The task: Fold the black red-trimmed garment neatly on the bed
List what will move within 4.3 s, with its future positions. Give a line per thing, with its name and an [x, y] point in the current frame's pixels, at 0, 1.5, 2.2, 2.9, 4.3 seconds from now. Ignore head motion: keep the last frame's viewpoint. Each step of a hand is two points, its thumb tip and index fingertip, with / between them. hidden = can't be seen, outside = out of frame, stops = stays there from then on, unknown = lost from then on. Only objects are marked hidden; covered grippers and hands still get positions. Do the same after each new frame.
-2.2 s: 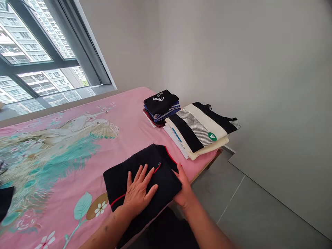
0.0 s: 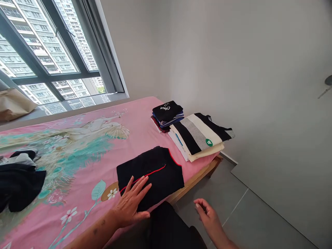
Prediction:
black red-trimmed garment: [150, 177] [149, 181] [149, 181] [149, 182] [123, 199]
left hand: [149, 211]/[152, 183] [138, 200]/[139, 182] [138, 196]/[140, 179] [123, 185]/[124, 181] [113, 242]/[128, 220]
right hand: [195, 201]/[193, 203] [162, 162]/[166, 167] [163, 160]/[163, 156] [145, 170]/[146, 160] [147, 160]/[137, 168]

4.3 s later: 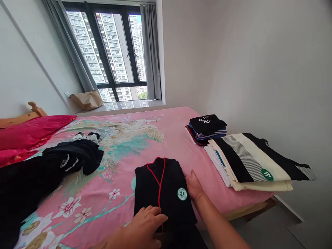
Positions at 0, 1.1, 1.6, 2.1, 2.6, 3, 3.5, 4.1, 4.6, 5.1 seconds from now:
black red-trimmed garment: [163, 195] [162, 196] [163, 196] [161, 197] [163, 197] [162, 195] [164, 195] [163, 196] [158, 199] [147, 199]
left hand: [156, 231]/[169, 218] [147, 165]/[148, 167] [145, 176]/[142, 173] [145, 185]/[146, 173] [145, 177]/[146, 170] [146, 172]/[144, 166] [151, 191]/[154, 179] [139, 201]/[136, 192] [140, 199]/[143, 192] [122, 183]/[121, 174]
right hand: [186, 165]/[174, 170] [174, 160]/[176, 160] [180, 170]/[183, 167] [184, 194]/[187, 193] [185, 193]/[188, 193] [183, 184]/[185, 188] [183, 177]/[183, 172] [190, 197]/[192, 189] [178, 207]/[178, 203] outside

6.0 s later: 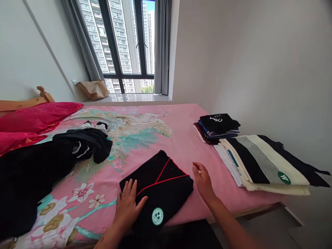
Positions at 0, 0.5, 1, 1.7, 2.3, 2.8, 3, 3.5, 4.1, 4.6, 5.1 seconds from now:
black red-trimmed garment: [157, 190] [155, 190] [157, 188] [173, 184] [175, 186] [173, 186] [173, 185] [173, 185] [173, 184] [172, 187] [172, 188]
left hand: [143, 196]/[135, 182] [140, 185]/[132, 175] unknown
right hand: [191, 169]/[190, 166] [184, 223]/[182, 210] [181, 180]/[182, 173] [198, 201]/[200, 206] [193, 200]/[193, 202] [192, 196]/[189, 197] [192, 197]/[187, 195] [192, 170]/[190, 169] [198, 202]/[195, 204] [193, 208]/[192, 208] [193, 208]/[191, 208]

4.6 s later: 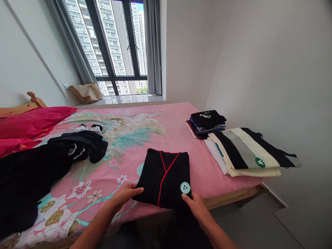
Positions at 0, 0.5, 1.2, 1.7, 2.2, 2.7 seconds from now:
left hand: [146, 188]/[145, 193] [147, 188]/[147, 193] [146, 189]/[148, 194] [149, 173]/[145, 180] [155, 151]/[154, 153] [159, 156]/[156, 150]
right hand: [181, 194]/[181, 194] [181, 193]/[180, 195] [181, 193]/[181, 198] [184, 176]/[185, 178] [184, 157]/[184, 157] [170, 160]/[173, 152]

